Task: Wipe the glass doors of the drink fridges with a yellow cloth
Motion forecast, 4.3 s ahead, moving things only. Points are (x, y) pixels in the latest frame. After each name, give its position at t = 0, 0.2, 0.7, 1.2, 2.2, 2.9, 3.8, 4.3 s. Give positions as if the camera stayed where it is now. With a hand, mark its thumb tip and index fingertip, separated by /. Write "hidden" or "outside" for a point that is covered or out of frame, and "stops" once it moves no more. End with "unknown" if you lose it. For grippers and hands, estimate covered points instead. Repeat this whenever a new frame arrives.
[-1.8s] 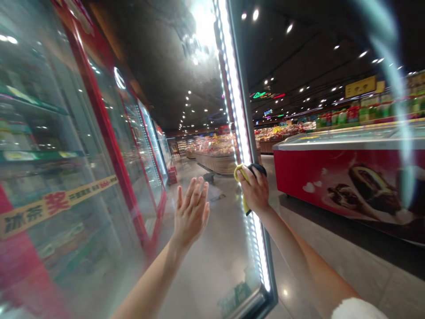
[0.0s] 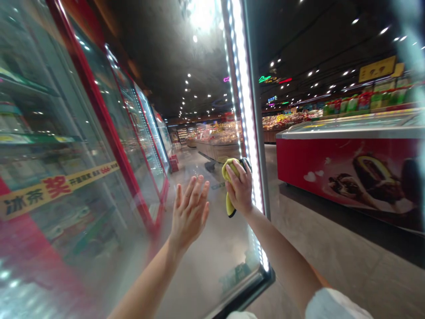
yellow cleaning cloth: (231, 174) (235, 193) (233, 188) (219, 202) (192, 207) (159, 200) (125, 241) (96, 259)
left hand: (206, 203)/(211, 184) (200, 208)/(207, 189) (183, 217)/(185, 198) (163, 231)/(162, 213) (125, 259)/(114, 242) (96, 280)/(84, 257) outside/(30, 303) outside/(14, 317)
right hand: (230, 184)/(225, 170) (235, 198)/(226, 189) (233, 193)/(226, 186) (220, 209)/(208, 203) (193, 216)/(178, 213) (156, 216)/(142, 204) (124, 258)/(94, 257) (94, 279)/(54, 284)

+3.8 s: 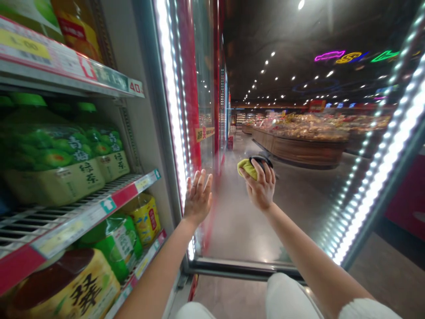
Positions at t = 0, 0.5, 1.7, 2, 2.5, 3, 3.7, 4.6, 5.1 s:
yellow cleaning cloth: (251, 167) (234, 170) (200, 175) (193, 185) (183, 157) (195, 211) (202, 191) (219, 204) (235, 200)
left hand: (209, 192)/(212, 175) (198, 197)/(201, 179) (183, 208)/(186, 189) (179, 209)/(179, 189) (177, 207)/(176, 188) (175, 219)/(177, 200) (182, 221)/(185, 203) (200, 223)/(201, 203) (219, 218)/(219, 199)
right hand: (245, 178)/(238, 168) (229, 181)/(219, 172) (193, 190)/(184, 182) (195, 197)/(181, 194) (183, 170)/(167, 163) (196, 225)/(183, 223) (199, 205)/(188, 198) (220, 217)/(208, 209) (236, 214)/(225, 206)

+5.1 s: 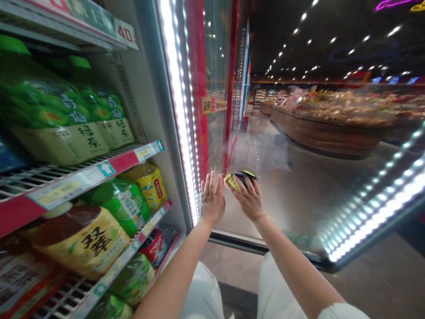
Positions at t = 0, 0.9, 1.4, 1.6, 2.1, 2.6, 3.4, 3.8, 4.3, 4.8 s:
yellow cleaning cloth: (238, 180) (282, 182) (299, 181) (331, 183) (350, 190) (358, 179) (359, 190) (406, 167) (358, 208) (342, 199)
left hand: (221, 195)/(221, 176) (254, 194)/(256, 176) (273, 196)/(282, 178) (278, 195)/(288, 178) (293, 200)/(311, 183) (303, 200)/(324, 184) (308, 198)/(329, 183) (308, 198)/(329, 184) (302, 204)/(320, 189) (290, 205)/(307, 191)
right hand: (237, 193)/(226, 184) (277, 191)/(269, 181) (294, 191)/(287, 180) (318, 188)/(320, 174) (338, 191)/(344, 179) (349, 182)/(353, 169) (360, 202)/(351, 186) (391, 174)/(391, 158) (355, 216)/(348, 201) (337, 202)/(338, 188)

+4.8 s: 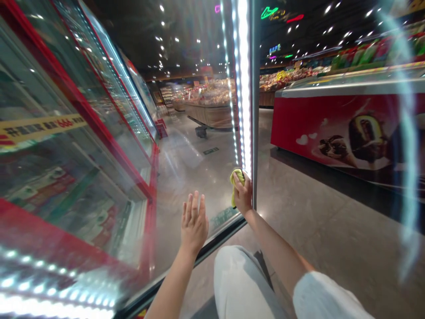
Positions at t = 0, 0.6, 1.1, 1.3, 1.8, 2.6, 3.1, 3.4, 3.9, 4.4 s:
yellow cleaning cloth: (237, 180) (218, 188) (203, 198) (215, 193) (205, 189) (189, 202) (180, 211) (159, 213) (147, 225) (130, 240)
left hand: (203, 215)/(204, 197) (197, 221)/(197, 204) (179, 235)/(179, 216) (179, 234)/(177, 216) (180, 228)/(178, 215) (174, 232)/(171, 220) (157, 251)/(144, 247) (151, 257)/(135, 257) (153, 254)/(139, 252) (146, 272)/(125, 274)
right hand: (236, 185)/(231, 173) (218, 195)/(213, 183) (205, 205)/(196, 196) (212, 198)/(210, 185) (204, 197)/(200, 185) (191, 209)/(179, 213) (182, 218)/(168, 223) (158, 224)/(144, 222) (149, 235)/(129, 236) (137, 249)/(113, 254)

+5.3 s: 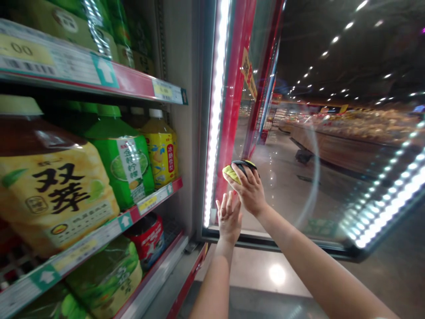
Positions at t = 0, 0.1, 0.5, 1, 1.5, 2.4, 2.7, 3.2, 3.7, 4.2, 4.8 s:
yellow cleaning cloth: (236, 171) (233, 178) (226, 177) (226, 175) (246, 191) (268, 196) (273, 214) (292, 209) (305, 207) (318, 201) (359, 203)
left hand: (238, 212)/(241, 198) (232, 213)/(237, 199) (212, 213)/(218, 201) (208, 209)/(212, 199) (223, 206)/(226, 191) (239, 202)/(227, 187) (237, 200)/(228, 185) (271, 217)/(274, 196) (282, 217)/(286, 194) (283, 216)/(287, 193) (303, 222)/(319, 203)
right hand: (236, 185)/(225, 174) (232, 192)/(219, 183) (219, 192)/(212, 182) (220, 190)/(212, 180) (247, 207)/(235, 196) (267, 212)/(257, 201) (273, 227)/(261, 217) (291, 221)/(280, 210) (304, 218)/(294, 208) (312, 213)/(306, 200) (343, 205)/(353, 190)

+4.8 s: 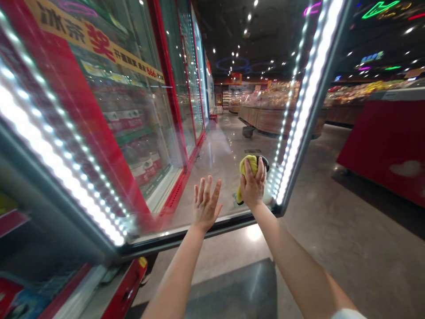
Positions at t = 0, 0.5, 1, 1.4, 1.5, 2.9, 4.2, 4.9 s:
yellow cleaning cloth: (251, 170) (260, 180) (265, 183) (270, 172) (269, 181) (288, 173) (265, 190) (262, 187)
left hand: (220, 202)/(220, 182) (230, 201)/(233, 182) (238, 202)/(246, 183) (241, 204)/(247, 185) (241, 205)/(247, 185) (244, 205)/(250, 186) (240, 206)/(247, 190) (230, 204)/(237, 189)
right hand: (242, 176)/(244, 160) (253, 184)/(258, 169) (261, 183)/(265, 169) (267, 174)/(270, 161) (266, 182)/(268, 170) (284, 179)/(279, 167) (264, 192)/(268, 178) (259, 189)/(266, 176)

